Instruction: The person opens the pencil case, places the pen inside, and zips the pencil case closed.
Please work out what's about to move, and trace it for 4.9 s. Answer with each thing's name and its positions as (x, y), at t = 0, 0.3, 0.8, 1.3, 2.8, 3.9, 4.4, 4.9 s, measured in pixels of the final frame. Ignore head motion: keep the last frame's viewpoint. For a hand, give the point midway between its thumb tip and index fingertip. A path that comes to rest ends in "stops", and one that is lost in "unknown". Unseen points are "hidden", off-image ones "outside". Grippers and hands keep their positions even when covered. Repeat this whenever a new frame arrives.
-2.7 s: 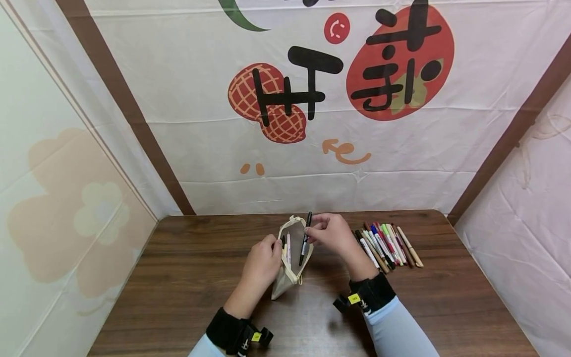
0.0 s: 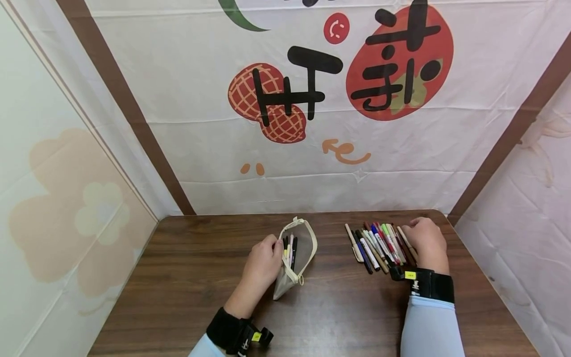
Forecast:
beige and tan pen: (408, 244) (408, 244) (406, 243) (406, 242) (404, 226) (359, 216) (326, 224) (299, 248)
right hand: (397, 226) (397, 233) (391, 239) (392, 240) (389, 218) (351, 205) (319, 215) (291, 231)

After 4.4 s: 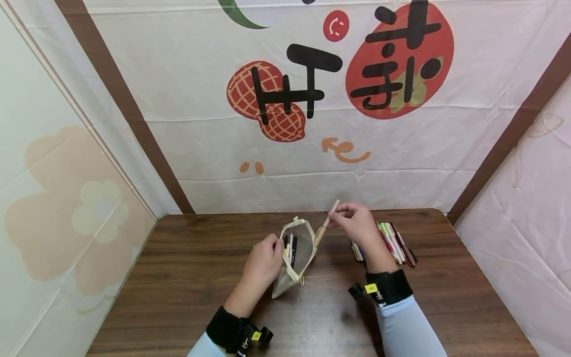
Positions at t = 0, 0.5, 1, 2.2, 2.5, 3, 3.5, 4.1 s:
beige and tan pen: (326, 223) (299, 248) hidden hidden hidden hidden hidden hidden
right hand: (319, 214) (290, 230) (300, 226) (384, 221) (392, 227) (388, 234) (386, 237) (389, 239)

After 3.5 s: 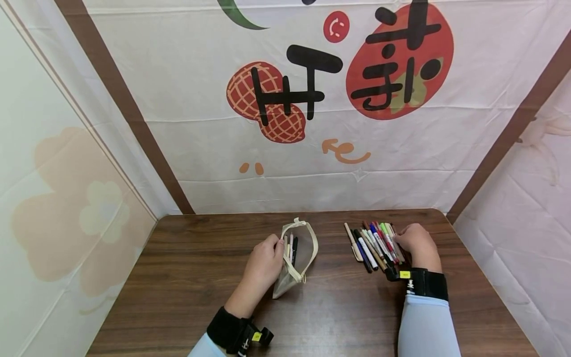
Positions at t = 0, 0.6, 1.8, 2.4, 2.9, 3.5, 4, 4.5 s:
thin brown pen: (401, 243) (401, 245) (385, 229) (347, 222) (315, 238) (294, 253) stops
right hand: (386, 238) (389, 240) (371, 217) (341, 205) (307, 220) (291, 239) (330, 220) (378, 226)

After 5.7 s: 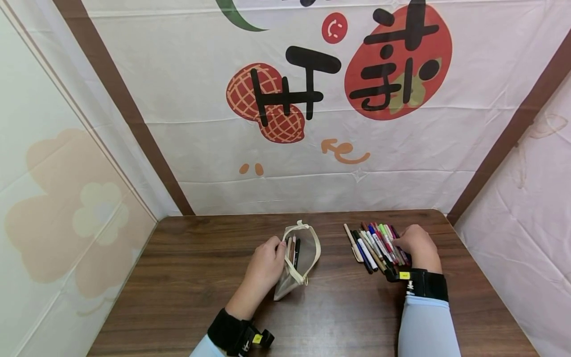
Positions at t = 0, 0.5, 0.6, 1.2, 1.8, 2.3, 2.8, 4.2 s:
blue and black pen: (401, 246) (402, 246) (402, 245) (395, 232) (364, 217) (337, 222) (304, 248) hidden
right hand: (384, 243) (389, 240) (390, 238) (382, 220) (356, 201) (333, 205) (294, 230) (351, 214)

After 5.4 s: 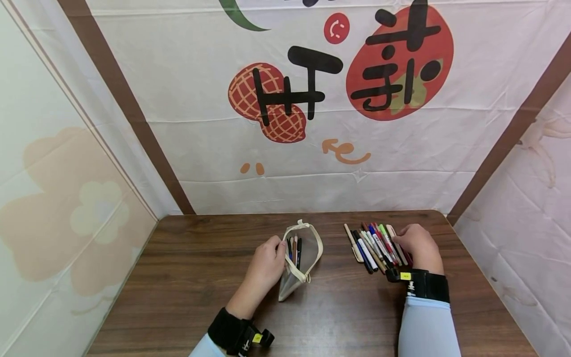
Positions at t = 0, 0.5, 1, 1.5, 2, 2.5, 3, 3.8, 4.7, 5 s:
magenta pen: (402, 249) (401, 248) (400, 247) (400, 242) (377, 222) (349, 218) (318, 234) (302, 253) stops
right hand: (385, 239) (382, 243) (383, 244) (385, 233) (365, 212) (343, 200) (311, 217) (298, 236) (364, 221) (380, 228)

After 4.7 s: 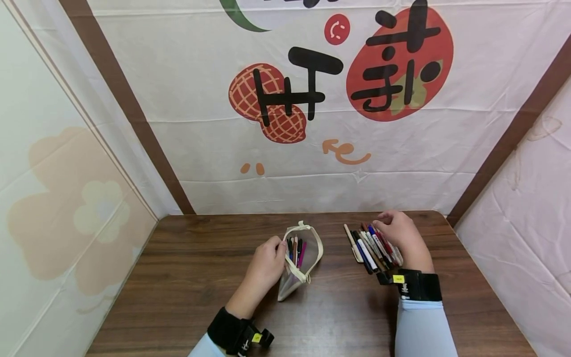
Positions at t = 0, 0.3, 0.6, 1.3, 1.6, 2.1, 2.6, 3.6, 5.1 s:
cream white pen: (395, 246) (395, 246) (395, 246) (395, 245) (395, 246) (396, 242) (389, 233) (327, 231) (300, 254)
right hand: (364, 222) (380, 228) (383, 234) (378, 241) (378, 242) (382, 238) (374, 224) (320, 216) (334, 219)

